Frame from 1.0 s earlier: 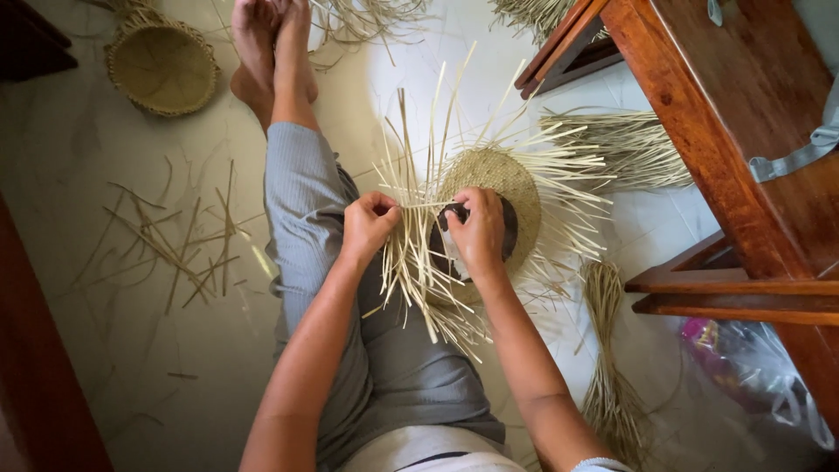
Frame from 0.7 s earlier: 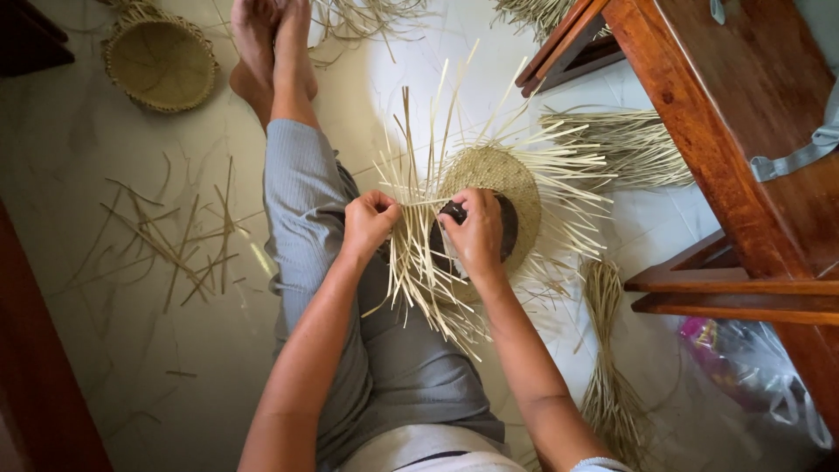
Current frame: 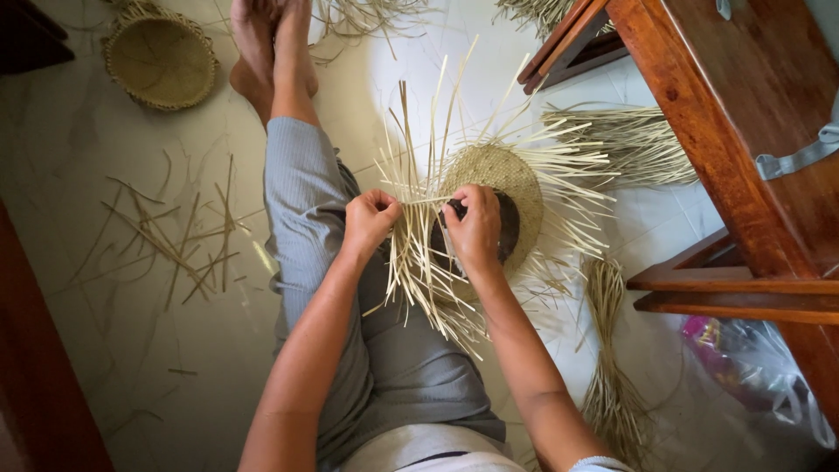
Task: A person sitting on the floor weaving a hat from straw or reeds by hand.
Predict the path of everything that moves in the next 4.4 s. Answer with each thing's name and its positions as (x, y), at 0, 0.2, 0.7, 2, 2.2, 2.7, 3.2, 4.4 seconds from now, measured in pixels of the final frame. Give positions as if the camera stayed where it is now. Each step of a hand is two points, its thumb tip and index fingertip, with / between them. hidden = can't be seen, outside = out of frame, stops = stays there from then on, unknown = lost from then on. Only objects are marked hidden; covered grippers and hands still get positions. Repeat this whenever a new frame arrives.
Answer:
right hand: (443, 207)/(457, 197) (437, 204)/(452, 195) (410, 199)/(423, 198) (412, 210)/(416, 212) (419, 193)/(416, 195) (425, 204)/(434, 187) (417, 212)/(422, 203) (420, 205)/(426, 192)

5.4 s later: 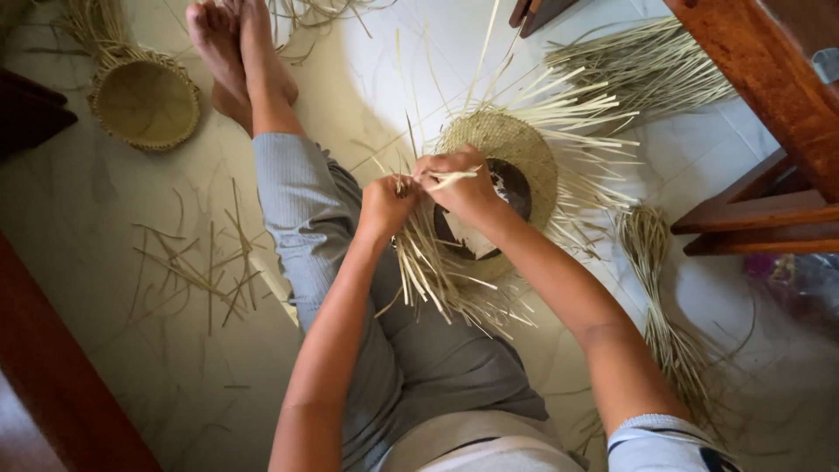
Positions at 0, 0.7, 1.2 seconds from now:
right hand: (420, 173)/(425, 169) (432, 197)/(425, 196) (434, 198)/(429, 196)

